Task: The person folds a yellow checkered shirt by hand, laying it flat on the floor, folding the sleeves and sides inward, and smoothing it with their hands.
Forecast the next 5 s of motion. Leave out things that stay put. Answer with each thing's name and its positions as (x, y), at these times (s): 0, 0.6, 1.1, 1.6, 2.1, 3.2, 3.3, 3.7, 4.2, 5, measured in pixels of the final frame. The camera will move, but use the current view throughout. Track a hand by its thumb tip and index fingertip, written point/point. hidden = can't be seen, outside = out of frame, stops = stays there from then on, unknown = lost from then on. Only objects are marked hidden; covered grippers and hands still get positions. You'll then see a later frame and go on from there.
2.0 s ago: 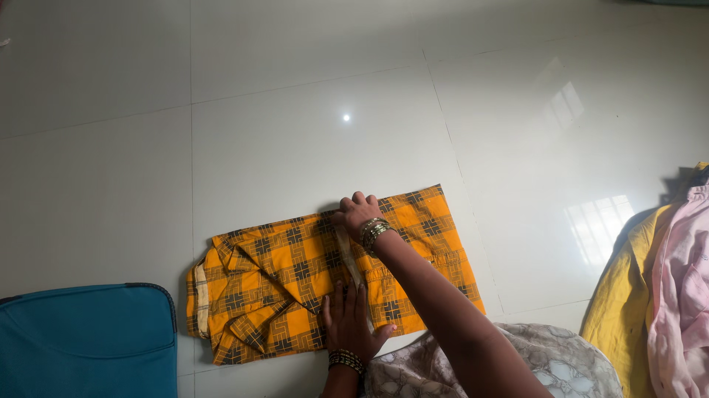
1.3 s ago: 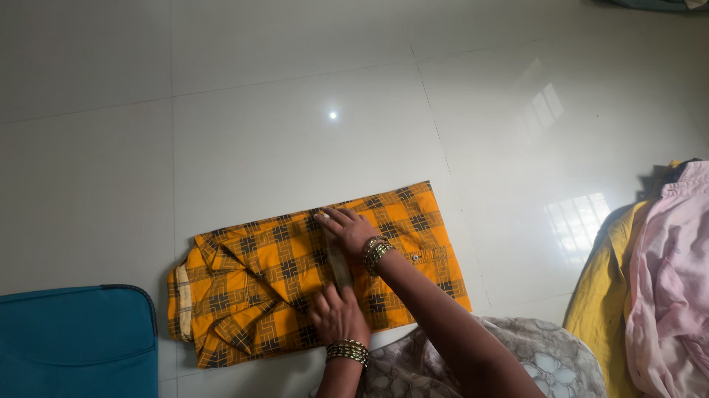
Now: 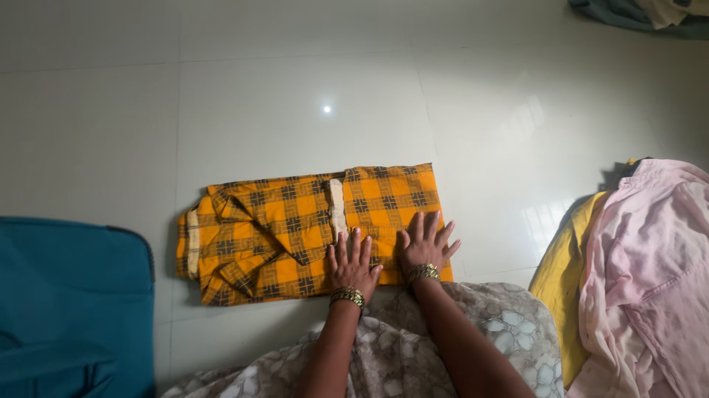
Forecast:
yellow checkered shirt: (319, 234) (319, 234) (319, 234) (319, 234) (329, 233) (332, 227) (328, 230) (326, 230) (318, 236) (309, 234)
left hand: (379, 265)/(367, 236) (365, 259)/(340, 233) (392, 200)/(382, 179) (356, 191)/(327, 172) (352, 190)/(331, 176) (341, 177)/(338, 160) (339, 187)/(336, 170) (339, 186)/(329, 161) (417, 201)/(405, 174) (424, 197)/(419, 169)
right hand: (403, 230)/(422, 211) (412, 244)/(416, 212) (403, 250)/(404, 227) (402, 259)/(406, 231) (360, 285)/(352, 253) (362, 258)/(356, 253) (358, 260)/(352, 255) (350, 275)/(342, 253) (344, 297)/(330, 276) (336, 294)/(325, 273)

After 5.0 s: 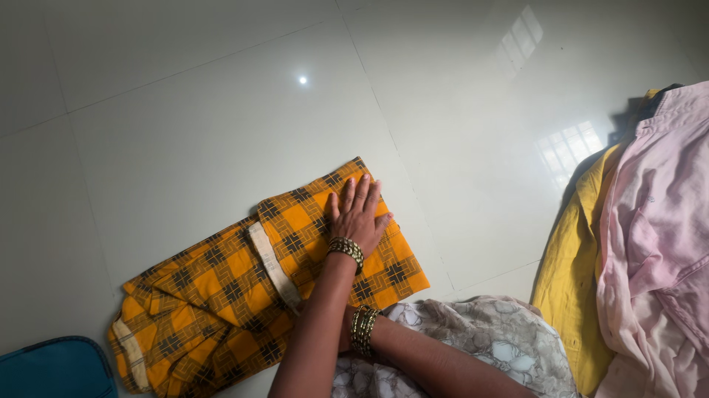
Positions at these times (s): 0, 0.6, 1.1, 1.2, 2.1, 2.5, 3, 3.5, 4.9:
yellow checkered shirt: (274, 281) (282, 279) (287, 277) (286, 279) (320, 262) stops
left hand: (387, 209)/(374, 178) (335, 219)/(316, 191) (330, 303)/(307, 270) (330, 304)/(307, 272) (337, 310)/(320, 276) (335, 315)/(319, 281) (302, 314)/(274, 288) (298, 317)/(269, 291) (290, 316)/(262, 292)
right hand: (314, 349)/(298, 326) (319, 328)/(307, 305) (385, 240)/(404, 203) (387, 238)/(405, 202) (339, 194)/(361, 163) (301, 253)/(305, 218) (381, 238)/(394, 206) (322, 321)/(320, 277) (343, 262)/(351, 229)

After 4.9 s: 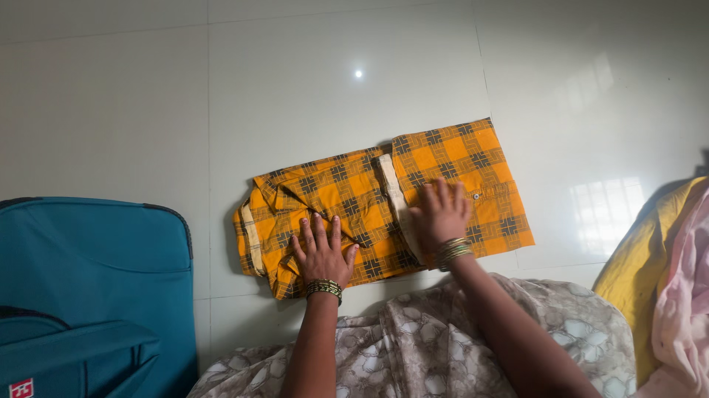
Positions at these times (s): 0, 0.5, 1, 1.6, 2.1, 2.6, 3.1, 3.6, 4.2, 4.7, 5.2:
yellow checkered shirt: (383, 210) (382, 209) (379, 209) (372, 210) (368, 212) stops
left hand: (355, 244)/(335, 216) (353, 243)/(334, 216) (352, 243)/(334, 216) (409, 232)/(405, 220) (427, 216)/(424, 221) (474, 227)/(475, 208) (480, 229)/(476, 211) (467, 213)/(461, 211) (445, 207)/(460, 215) (459, 231)/(451, 218) (410, 237)/(406, 231)
right hand: (413, 211)/(428, 185) (412, 207)/(403, 195) (451, 189)/(438, 181) (411, 192)/(425, 184) (454, 173)/(461, 168) (491, 166)/(496, 136) (496, 167)/(499, 138) (450, 175)/(448, 175) (441, 183)/(445, 177) (437, 165)/(443, 165) (394, 188)/(399, 187)

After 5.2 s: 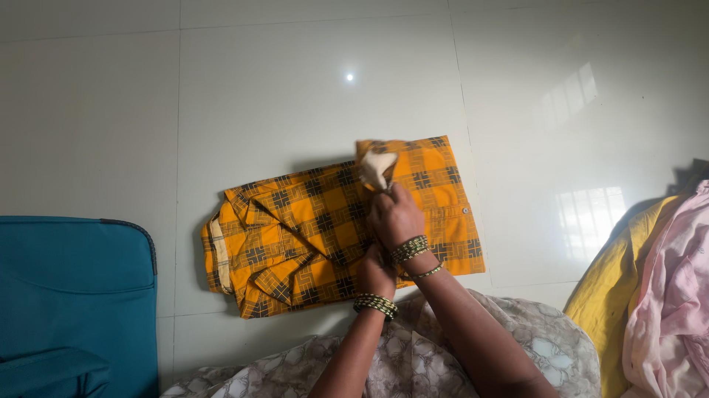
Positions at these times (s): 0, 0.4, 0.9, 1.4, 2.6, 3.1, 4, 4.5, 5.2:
yellow checkered shirt: (348, 229) (349, 230) (345, 225) (344, 218) (349, 228) (349, 228) (369, 215) (380, 233) (335, 232)
left hand: (391, 255)/(387, 248) (372, 276)/(378, 262) (357, 262)/(351, 273) (348, 263)/(333, 247) (384, 260)/(373, 225) (382, 273)/(364, 236) (352, 315)/(336, 275) (246, 251)/(239, 249) (262, 260)/(267, 259)
right hand: (375, 206)/(381, 205) (379, 217)/(376, 193) (494, 233)/(504, 218) (461, 225)/(489, 205) (391, 160)/(414, 140) (330, 260)/(328, 227) (485, 243)/(484, 238) (486, 219)/(488, 210) (355, 298)/(339, 278)

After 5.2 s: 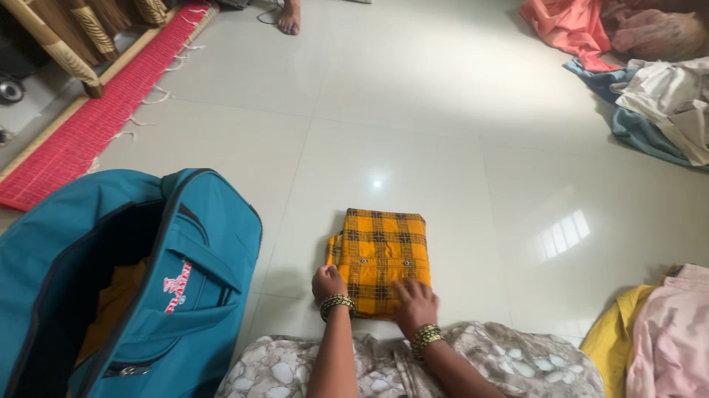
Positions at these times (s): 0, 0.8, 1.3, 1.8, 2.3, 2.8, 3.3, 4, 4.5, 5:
yellow checkered shirt: (380, 263) (398, 265) (402, 268) (405, 282) (409, 265) (415, 267) (411, 275) (410, 271) (401, 268) (406, 259)
left hand: (328, 268)/(329, 271) (353, 296)/(349, 296) (365, 316)/(364, 305) (392, 365)/(391, 358) (399, 326)/(396, 309) (403, 284)/(406, 261) (409, 272)/(402, 247) (415, 269)/(411, 247) (402, 256)/(389, 236) (397, 223)/(383, 209)
right hand: (396, 302)/(387, 283) (456, 280)/(467, 263) (374, 294)/(374, 271) (391, 327)/(383, 304) (429, 311)/(411, 301) (418, 282)/(416, 270) (411, 271)/(413, 256) (417, 244)/(431, 224) (412, 272)/(416, 252) (414, 266)/(419, 248)

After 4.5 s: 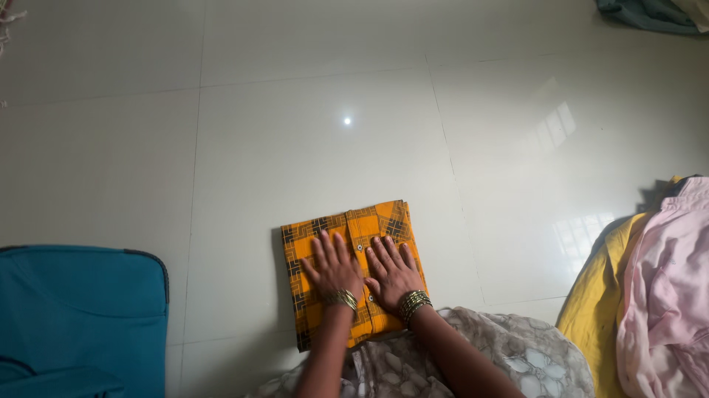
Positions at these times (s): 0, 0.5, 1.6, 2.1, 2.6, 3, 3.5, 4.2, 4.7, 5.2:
left hand: (354, 255)/(335, 232) (341, 212)/(323, 195) (325, 276)/(302, 255) (367, 285)/(359, 252) (337, 215)/(323, 194) (353, 245)/(338, 220) (365, 305)/(358, 274) (349, 224)/(335, 201) (342, 239)/(321, 216) (351, 281)/(329, 253)

